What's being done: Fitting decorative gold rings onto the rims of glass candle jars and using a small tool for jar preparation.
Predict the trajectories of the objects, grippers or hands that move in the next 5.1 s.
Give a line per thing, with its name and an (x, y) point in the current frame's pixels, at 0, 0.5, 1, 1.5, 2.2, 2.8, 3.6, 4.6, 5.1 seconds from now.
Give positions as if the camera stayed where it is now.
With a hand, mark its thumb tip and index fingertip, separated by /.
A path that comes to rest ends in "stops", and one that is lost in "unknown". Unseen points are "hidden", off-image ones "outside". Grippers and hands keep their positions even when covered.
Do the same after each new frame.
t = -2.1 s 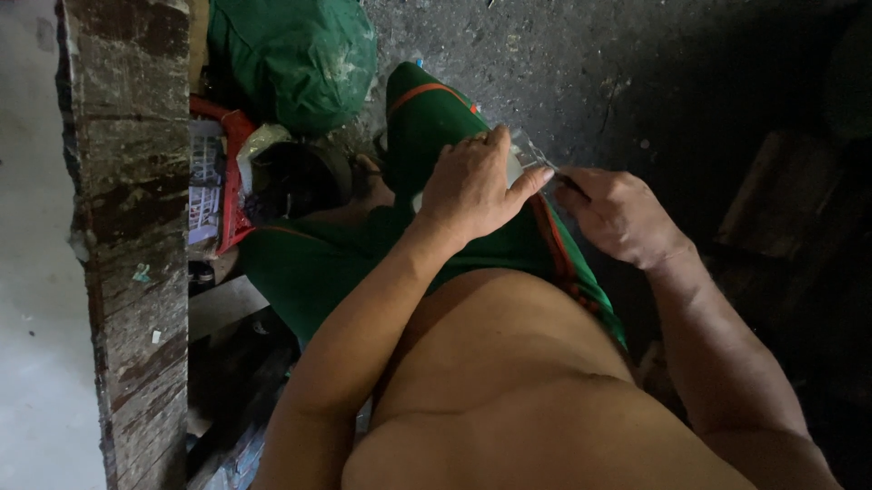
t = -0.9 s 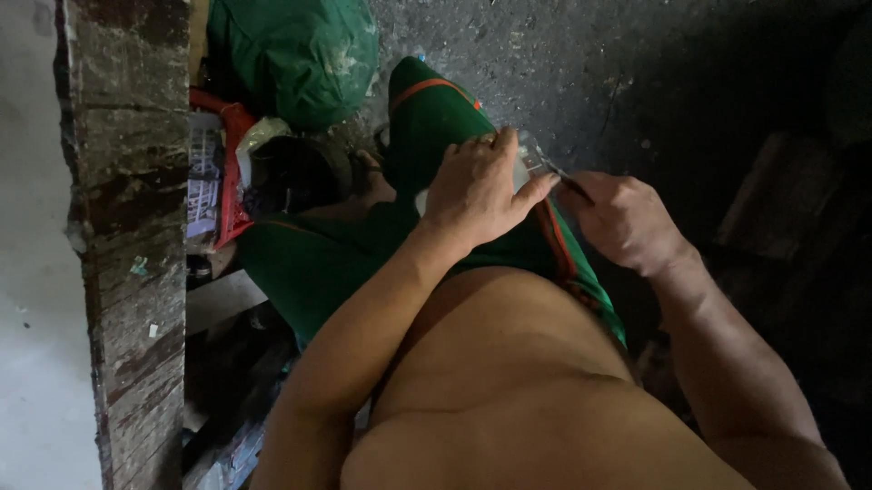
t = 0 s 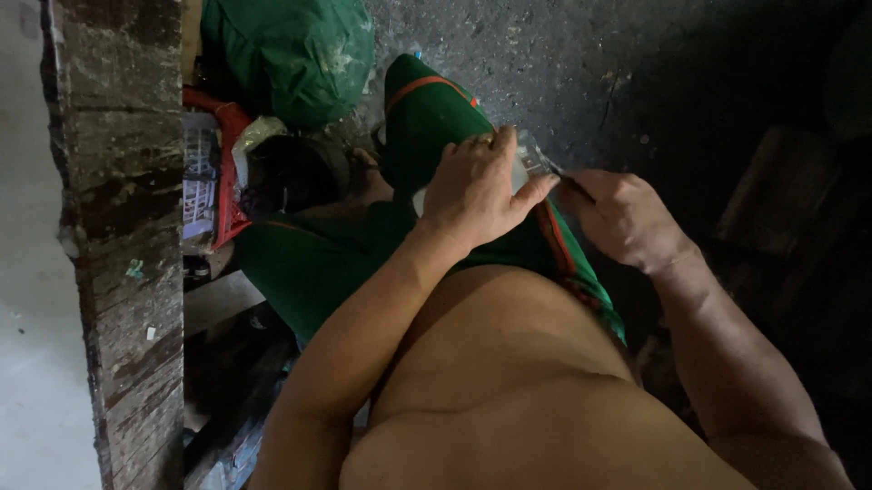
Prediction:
small metal pliers: (570, 181) (574, 186) (593, 158) (653, 137) (595, 199) (639, 149) (575, 186) stops
right hand: (554, 192)/(577, 202) (562, 201)/(587, 219) (574, 178)/(574, 189) (629, 153)/(598, 156) (586, 221)/(585, 226) (623, 171)/(602, 149) (573, 207)/(582, 205) (565, 202)/(569, 182) (568, 209)/(583, 211)

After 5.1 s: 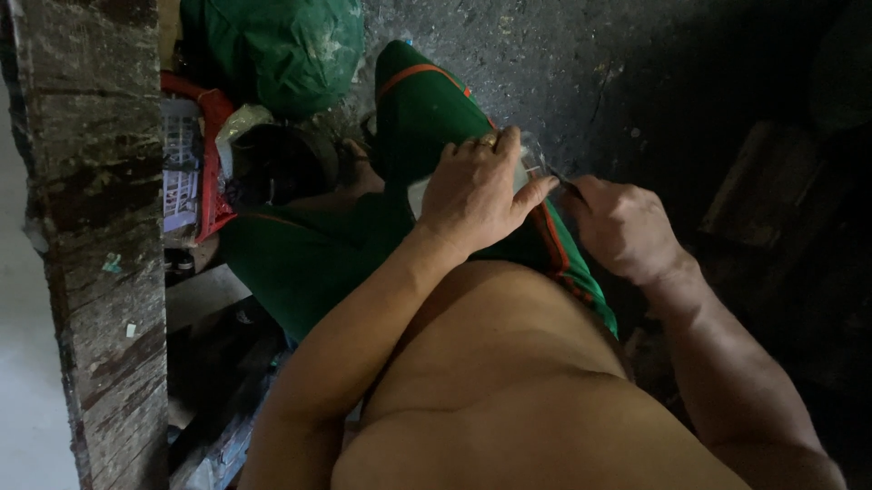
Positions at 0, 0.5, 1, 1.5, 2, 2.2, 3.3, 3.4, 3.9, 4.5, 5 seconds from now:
glass jar with white candle: (518, 166) (517, 167) (516, 167) (468, 147) (529, 124) (528, 137) outside outside outside outside outside
small metal pliers: (568, 186) (565, 186) (578, 186) (587, 165) (601, 151) hidden hidden hidden outside stops
left hand: (552, 181)/(510, 131) (553, 184)/(509, 130) (551, 183)/(510, 130) (490, 193)/(467, 99) (549, 179)/(513, 59) (533, 156)/(510, 93) outside outside outside outside outside
right hand: (563, 203)/(578, 205) (555, 202)/(563, 196) (564, 197)/(581, 212) (575, 183)/(579, 172) (586, 175)/(590, 166) (582, 175)/(577, 167) outside outside outside outside outside

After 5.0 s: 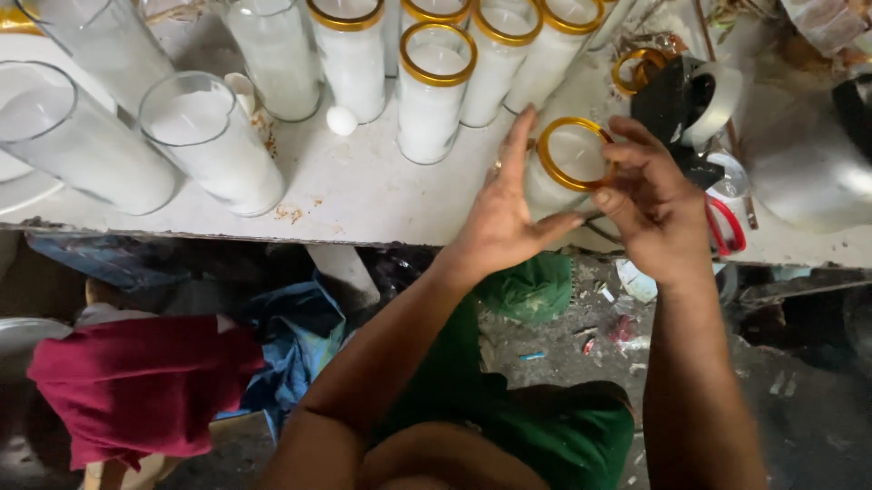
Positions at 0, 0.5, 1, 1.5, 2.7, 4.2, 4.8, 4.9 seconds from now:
glass jar with white candle: (560, 174) (580, 179) (575, 186) (564, 208) (579, 190) (569, 216) (569, 206) (570, 205)
gold ring: (576, 154) (594, 161) (592, 165) (597, 176) (592, 170) (603, 171) (591, 172) (592, 174)
strip of clear tape: hidden hidden hidden hidden hidden (634, 205) (644, 225) (646, 222)
left hand: (575, 218)/(533, 108) (590, 222)/(572, 122) (604, 223)/(584, 134) (601, 178)/(629, 129) (616, 203)/(644, 164) (606, 190)/(622, 198) (595, 211)/(646, 183) (597, 208)/(645, 182)
right hand: (593, 189)/(605, 155) (615, 191)/(631, 147) (604, 190)/(624, 144) (627, 189)/(620, 137) (727, 135)/(764, 118) (631, 231)/(656, 176) (665, 256)/(683, 217) (681, 228)/(688, 223)

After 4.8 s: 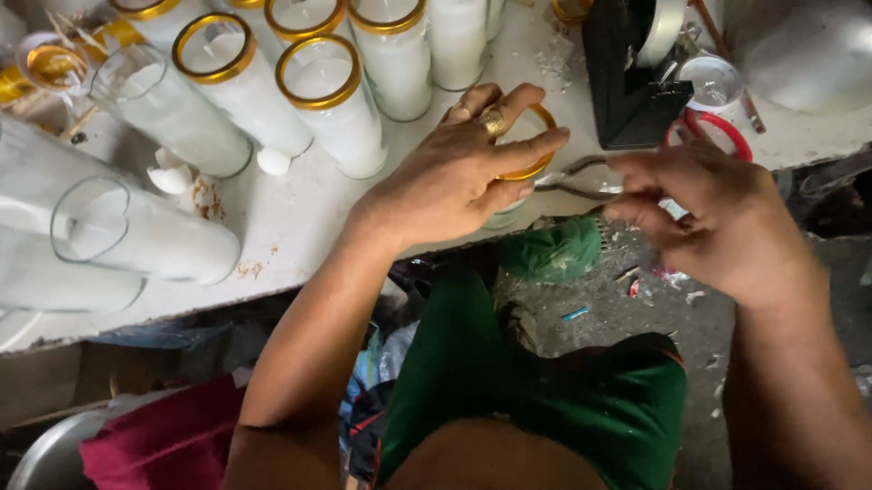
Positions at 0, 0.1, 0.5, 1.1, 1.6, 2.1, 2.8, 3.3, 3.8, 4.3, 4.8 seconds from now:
glass jar with white candle: (510, 184) (512, 180) (500, 176) (489, 178) (487, 167) (484, 164) stops
gold ring: (518, 142) (520, 143) (505, 150) (488, 159) (484, 155) (492, 131) stops
strip of clear tape: (579, 191) (585, 184) (563, 188) (526, 195) hidden hidden hidden hidden hidden hidden hidden
strip of clear tape: hidden hidden hidden hidden hidden hidden hidden (714, 131) (659, 255) (673, 270) (680, 259)
left hand: (525, 189)/(565, 145) (524, 186)/(563, 145) (496, 204)/(530, 104) (510, 202)/(524, 121) (507, 210)/(527, 119) (495, 219)/(456, 91) (551, 230)/(468, 146) (654, 120)/(665, 123) (666, 113)/(665, 125) (678, 181)/(652, 181) (678, 134)/(672, 141)
right hand: (613, 219)/(619, 171) (627, 179)/(631, 173) (552, 140)/(537, 122) (544, 205)/(549, 196) (520, 151)/(546, 123) (554, 137)/(556, 116) (720, 61)/(728, 45) (748, 207)/(801, 193) (671, 319)/(703, 310) (695, 310)/(735, 290) (682, 309)/(722, 280)

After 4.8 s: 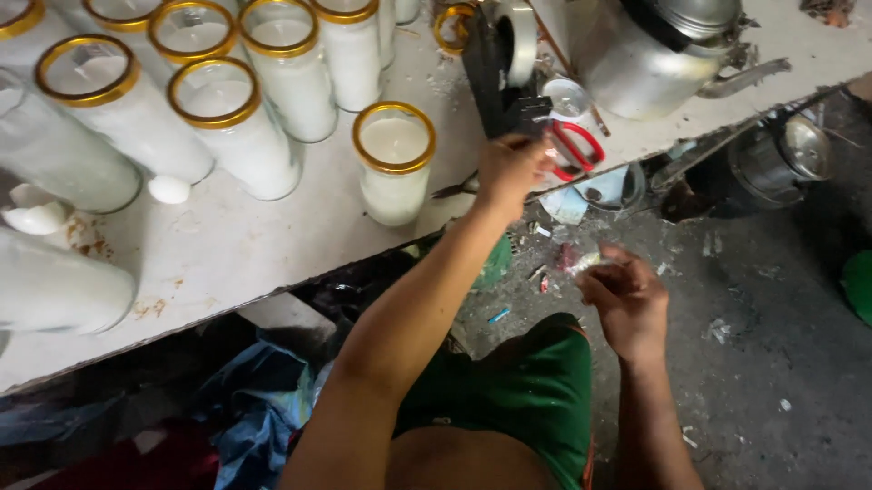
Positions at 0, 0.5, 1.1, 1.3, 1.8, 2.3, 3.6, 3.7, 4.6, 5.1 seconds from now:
glass jar with white candle: (394, 165) (394, 165) (394, 165) (394, 165) (404, 152) (406, 207) (394, 185) (392, 180) (392, 178) (369, 125)
gold ring: (394, 136) (394, 136) (394, 136) (394, 136) (404, 133) (397, 177) (393, 165) (390, 161) (391, 155) (366, 90)
left hand: (552, 137)/(549, 143) (386, 211)/(373, 208) (354, 169)/(327, 123) (439, 181)/(355, 106) (433, 181)/(369, 98) (410, 214)/(407, 129) (431, 224)/(359, 148) (431, 222)/(360, 155) (415, 221)/(353, 153) (375, 192)/(337, 160)
right hand: (577, 279)/(602, 251) (571, 261)/(584, 239) (529, 238)/(533, 214) (506, 260)/(520, 226) (480, 123)/(494, 128) (411, 198)/(401, 172) (442, 133)/(429, 117) (429, 151)/(415, 123) (471, 114)/(476, 156) (382, 152)/(407, 154)

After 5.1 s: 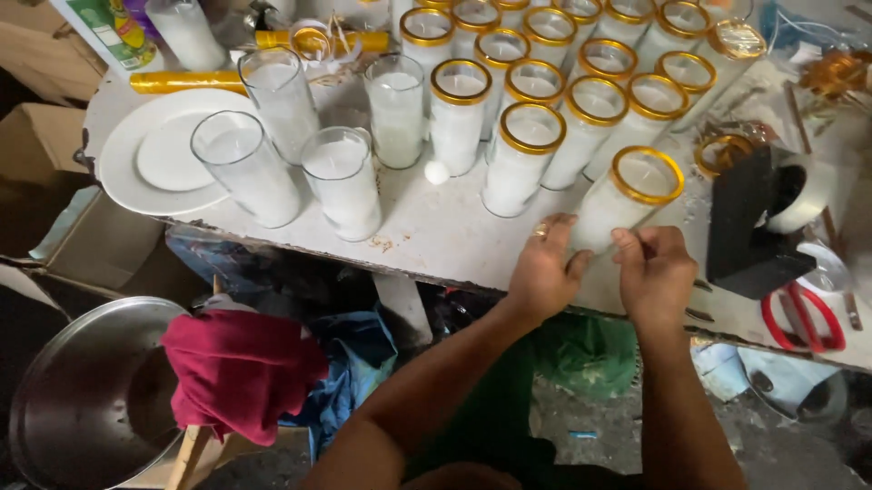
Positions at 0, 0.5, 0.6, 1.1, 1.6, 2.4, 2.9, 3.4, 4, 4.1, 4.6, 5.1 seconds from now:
glass jar with white candle: (624, 200) (625, 169) (622, 170) (622, 170) (622, 170) hidden hidden hidden hidden hidden hidden hidden
small metal pliers: (699, 299) (679, 297) (675, 297) (658, 295) (664, 308) outside outside outside outside outside outside outside
gold ring: (646, 174) (649, 139) (648, 139) (648, 139) (648, 139) hidden hidden hidden hidden hidden hidden hidden
glass jar with white candle: (342, 182) (342, 182) (342, 182) (342, 182) (412, 219) outside outside outside outside outside outside outside
left hand: (594, 253)/(579, 214) (580, 253)/(589, 223) (586, 255)/(590, 234) (396, 229)/(299, 211) (422, 243)/(381, 184) outside outside outside outside outside outside outside
right hand: (619, 226)/(640, 238) (643, 241)/(651, 233) (649, 265)/(657, 255) (673, 308)/(673, 280) (676, 315)/(669, 293) outside outside outside outside outside outside outside

